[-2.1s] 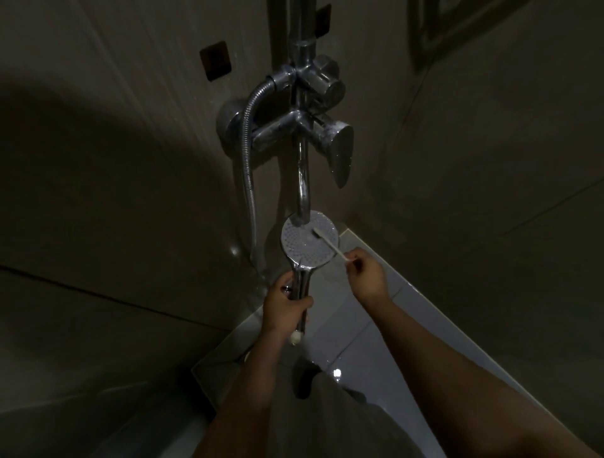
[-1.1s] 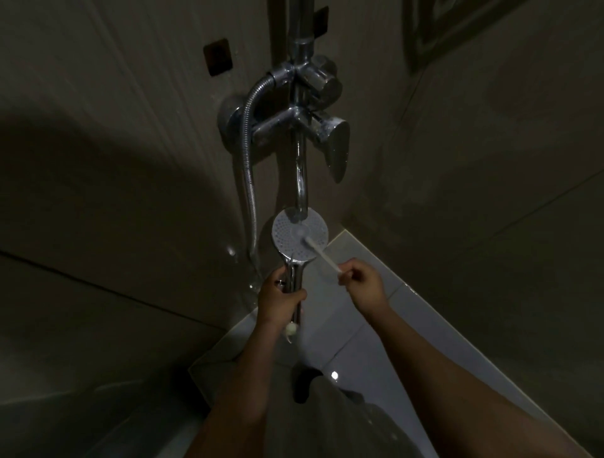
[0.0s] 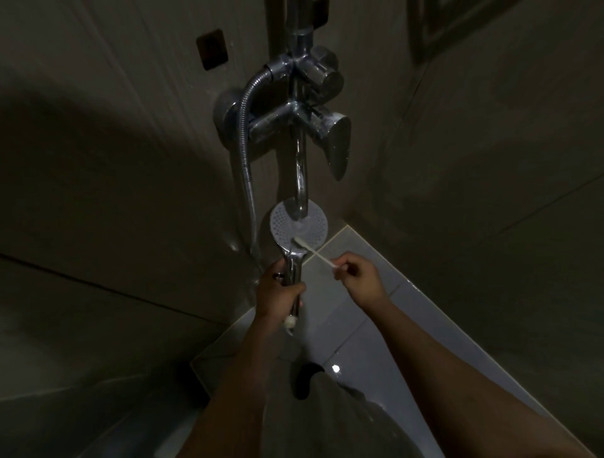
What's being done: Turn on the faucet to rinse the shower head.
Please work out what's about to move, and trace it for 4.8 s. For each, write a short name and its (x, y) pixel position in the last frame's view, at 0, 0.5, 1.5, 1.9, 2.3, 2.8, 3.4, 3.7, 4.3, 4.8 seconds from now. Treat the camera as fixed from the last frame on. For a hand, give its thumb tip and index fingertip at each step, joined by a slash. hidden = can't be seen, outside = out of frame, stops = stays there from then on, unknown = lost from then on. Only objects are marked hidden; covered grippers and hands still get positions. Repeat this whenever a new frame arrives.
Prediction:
chrome handheld shower head: (298, 233) (308, 237) (300, 244) (319, 244) (313, 244) (306, 235) (302, 235) (313, 235) (379, 224) (502, 172)
white toothbrush with dark bristles: (319, 256) (310, 254) (362, 241) (381, 234) (380, 188) (376, 175) (370, 179) (388, 197) (460, 222) (544, 231)
flexible metal shower hose: (253, 222) (254, 224) (254, 229) (253, 237) (254, 240) (254, 236) (252, 241) (252, 243) (263, 246) (288, 266)
left hand: (303, 287)/(294, 259) (309, 293)/(299, 264) (296, 301)/(291, 271) (312, 300)/(302, 269) (309, 300)/(302, 270) (309, 290)/(296, 260) (304, 291)/(293, 263) (312, 293)/(301, 262) (362, 285)/(357, 248) (461, 256)/(456, 206)
right hand: (336, 270)/(331, 270) (325, 269)/(321, 267) (370, 255)/(366, 255) (387, 252)/(378, 248) (376, 205)/(365, 197) (373, 176)/(363, 177) (365, 182)/(357, 180) (383, 205)/(377, 203) (456, 241)/(445, 230) (514, 255)/(521, 238)

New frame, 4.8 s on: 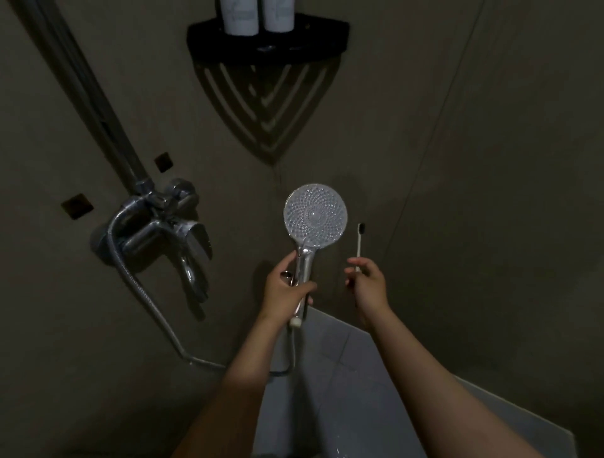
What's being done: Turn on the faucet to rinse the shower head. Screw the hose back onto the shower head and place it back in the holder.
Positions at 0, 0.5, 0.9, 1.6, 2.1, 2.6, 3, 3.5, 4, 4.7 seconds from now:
chrome handheld shower head: (314, 225) (420, 142) (548, 90) outside outside (592, 101) (579, 171) (566, 226) (573, 248) outside
white toothbrush with dark bristles: (359, 253) (421, 200) (464, 175) (558, 119) (541, 113) (523, 107) (515, 165) (507, 226) (511, 245) (531, 261)
flexible metal shower hose: (177, 346) (203, 350) (206, 328) (188, 338) (175, 328) (166, 336) (191, 359) (210, 386) (220, 412) (226, 421)
left hand: (313, 289)/(300, 255) (406, 227)/(390, 185) (505, 195)/(502, 141) (449, 222)/(441, 220) (430, 218)/(428, 218) (426, 229)/(428, 220) (424, 247)/(441, 257) (421, 296)/(432, 300) (422, 314)/(432, 315) (421, 320)/(428, 318)
right hand: (352, 276)/(347, 262) (401, 204)/(389, 209) (492, 164)/(485, 157) (533, 141)/(512, 146) (500, 134)/(505, 153) (484, 148)/(500, 166) (478, 202)/(481, 219) (469, 248)/(481, 264) (478, 265)/(483, 279) (501, 270)/(506, 283)

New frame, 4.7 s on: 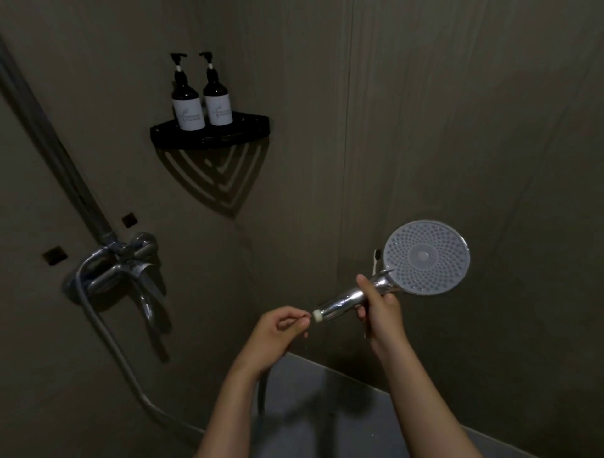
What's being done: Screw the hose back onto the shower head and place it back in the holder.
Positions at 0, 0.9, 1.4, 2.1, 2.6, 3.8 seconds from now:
chrome handheld shower head: (417, 263) (410, 266) (408, 273) (412, 269) (417, 270) (417, 273)
left hand: (306, 321)/(312, 319) (302, 321)/(308, 316) (313, 329)/(309, 340) (314, 324)/(313, 325) (327, 335)/(314, 311) (322, 324)/(315, 314)
right hand: (357, 278)/(362, 287) (351, 282)/(356, 291) (351, 289)/(356, 299) (356, 286)/(361, 296) (360, 285)/(363, 292) (364, 290)/(366, 295)

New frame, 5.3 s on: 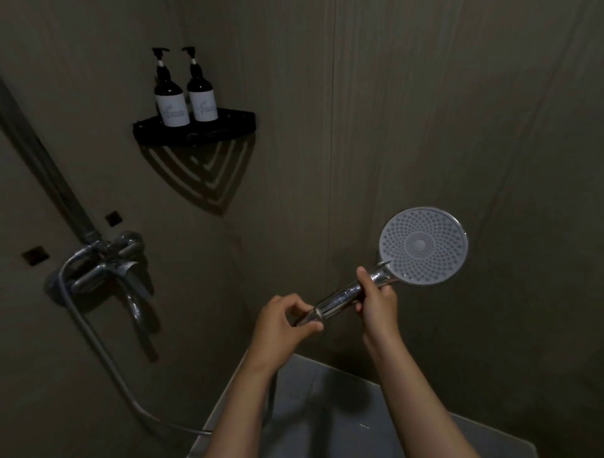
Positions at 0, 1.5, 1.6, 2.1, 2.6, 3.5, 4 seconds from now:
chrome handheld shower head: (413, 253) (409, 235) (412, 235) (411, 233) (434, 243) (430, 245) (421, 231)
white toothbrush with dark bristles: hidden hidden hidden (371, 233) (394, 242) (387, 244) (369, 237)
flexible metal shower hose: (140, 410) (150, 404) (144, 409) (147, 395) (147, 402) (143, 404) (150, 399)
left hand: (319, 325)/(311, 313) (329, 322)/(324, 328) (331, 321)/(320, 321) (323, 317)/(330, 333) (331, 309)/(330, 302) (324, 312)/(321, 306) (320, 311)/(334, 330)
right hand: (359, 269)/(361, 279) (355, 260)/(355, 268) (358, 258)/(358, 267) (357, 259)/(362, 269) (374, 256)/(377, 267) (368, 256)/(369, 266) (358, 252)/(356, 263)

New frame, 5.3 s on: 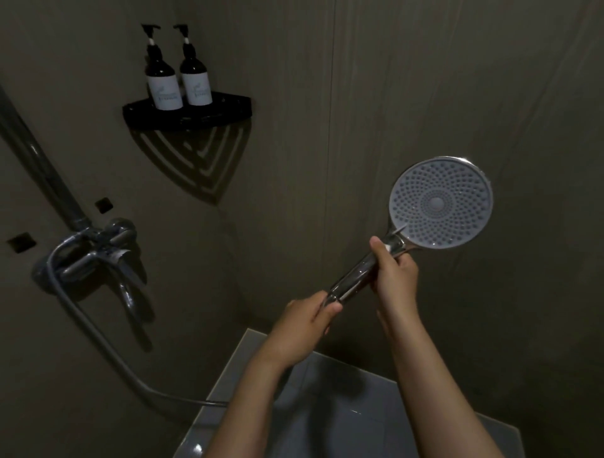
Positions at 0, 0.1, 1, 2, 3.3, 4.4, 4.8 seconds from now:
chrome handheld shower head: (429, 212) (433, 213) (421, 206) (309, 200) (235, 223) (242, 222) (230, 216)
white toothbrush with dark bristles: hidden hidden (379, 216) (276, 252) (219, 261) (224, 261) (213, 257)
flexible metal shower hose: (147, 388) (147, 388) (178, 393) (129, 369) (138, 370) (128, 372) (127, 373)
left hand: (341, 303)/(333, 321) (340, 299)/(333, 305) (355, 300)/(342, 306) (280, 295)/(282, 292) (147, 287)/(142, 280) (106, 227)/(105, 229) (104, 226)/(115, 226)
right hand: (372, 238)/(373, 247) (375, 238)/(376, 247) (365, 247)/(362, 241) (287, 245)/(275, 264) (214, 275)/(214, 274) (218, 273)/(219, 273) (208, 269)/(208, 270)

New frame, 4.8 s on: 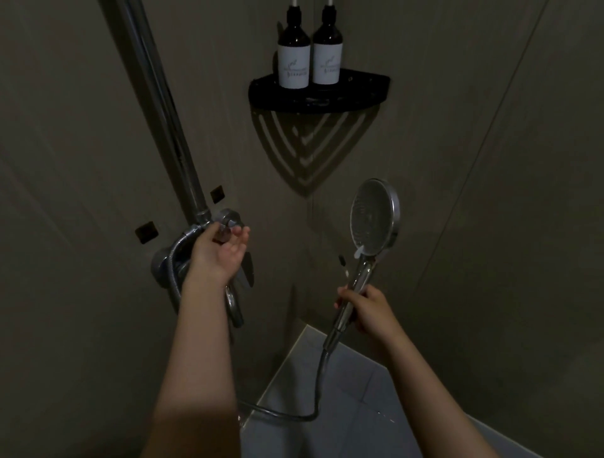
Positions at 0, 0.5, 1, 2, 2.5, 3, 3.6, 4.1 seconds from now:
chrome handheld shower head: (373, 227) (379, 215) (362, 211) (359, 207) (369, 215) (405, 231) (428, 239) (443, 245)
white toothbrush with dark bristles: (347, 275) (345, 266) (331, 263) (329, 259) (340, 266) (383, 271) (402, 277) (416, 282)
flexible metal shower hose: (255, 408) (243, 405) (250, 401) (248, 398) (246, 406) (261, 417) (272, 408) (276, 423)
left hand: (224, 221)/(236, 223) (222, 222)/(224, 223) (228, 219)/(236, 221) (223, 225)/(229, 226) (204, 269)/(220, 265) (234, 278)/(240, 274) (244, 282)/(243, 274) (250, 282)/(246, 276)
right hand: (339, 289)/(341, 291) (335, 275)/(339, 277) (322, 272)/(325, 275) (320, 270)/(322, 272) (331, 276)/(334, 280) (367, 286)/(373, 294) (384, 290)/(388, 299) (396, 295)/(401, 303)

